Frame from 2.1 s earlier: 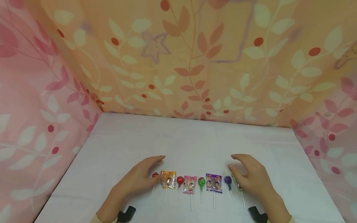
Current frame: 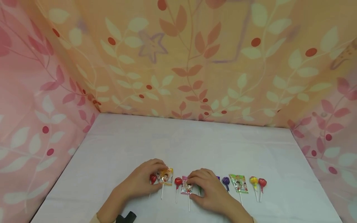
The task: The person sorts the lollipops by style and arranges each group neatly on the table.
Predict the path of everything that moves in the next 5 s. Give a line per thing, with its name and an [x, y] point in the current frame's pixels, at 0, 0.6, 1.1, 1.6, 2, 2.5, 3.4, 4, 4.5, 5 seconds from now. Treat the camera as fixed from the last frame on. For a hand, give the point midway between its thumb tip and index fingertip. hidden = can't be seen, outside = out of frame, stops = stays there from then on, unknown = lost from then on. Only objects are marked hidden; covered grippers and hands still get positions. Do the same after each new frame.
flat lollipop in orange wrapper: [165, 178] [162, 163] [161, 154] stops
left hand: [164, 178] [162, 163] [160, 155] [161, 154] [160, 153] [160, 160] [160, 162] stops

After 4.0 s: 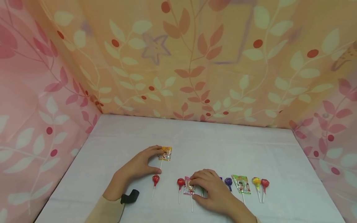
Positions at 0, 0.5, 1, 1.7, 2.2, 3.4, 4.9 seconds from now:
flat lollipop in pink wrapper: [190, 186] [190, 186] [191, 185] [192, 183] [192, 179] [184, 163] [172, 155]
right hand: [190, 192] [190, 192] [191, 191] [192, 189] [191, 184] [184, 167] [171, 157]

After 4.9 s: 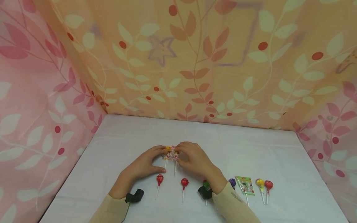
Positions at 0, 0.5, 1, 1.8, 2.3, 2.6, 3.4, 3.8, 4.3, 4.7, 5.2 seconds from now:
right hand: [175, 157] [174, 157] [175, 157] [175, 156] [174, 156] [174, 154] [179, 159] [186, 161] [195, 165] [202, 171] [208, 178]

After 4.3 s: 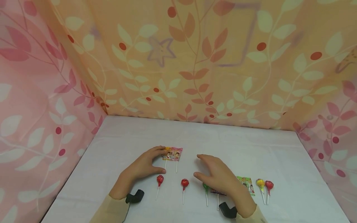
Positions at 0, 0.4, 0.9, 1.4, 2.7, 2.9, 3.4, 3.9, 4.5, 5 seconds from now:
flat lollipop in purple wrapper: [216, 191] [216, 191] [216, 191] [216, 191] [216, 191] [216, 191] [218, 185] [218, 185] [218, 184] [218, 182]
right hand: [195, 166] [202, 171] [208, 178] [215, 185] [217, 188] [218, 187] [219, 186] [218, 187] [219, 186] [218, 183]

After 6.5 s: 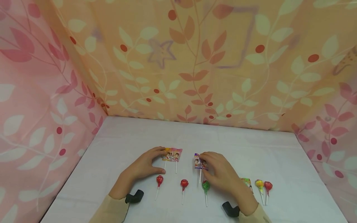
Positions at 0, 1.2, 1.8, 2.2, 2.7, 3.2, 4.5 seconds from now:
flat lollipop in purple wrapper: [201, 164] [189, 157] [186, 156] stops
right hand: [201, 165] [188, 159] [185, 158] [184, 159] [184, 159] [184, 159] [191, 165]

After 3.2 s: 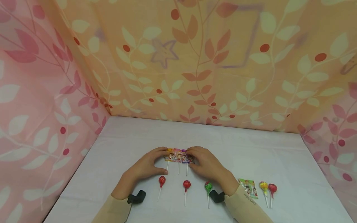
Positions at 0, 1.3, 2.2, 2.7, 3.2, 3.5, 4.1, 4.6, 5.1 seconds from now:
right hand: [186, 160] [194, 166] [206, 174] [220, 178] [232, 183] [238, 186] [244, 191] stops

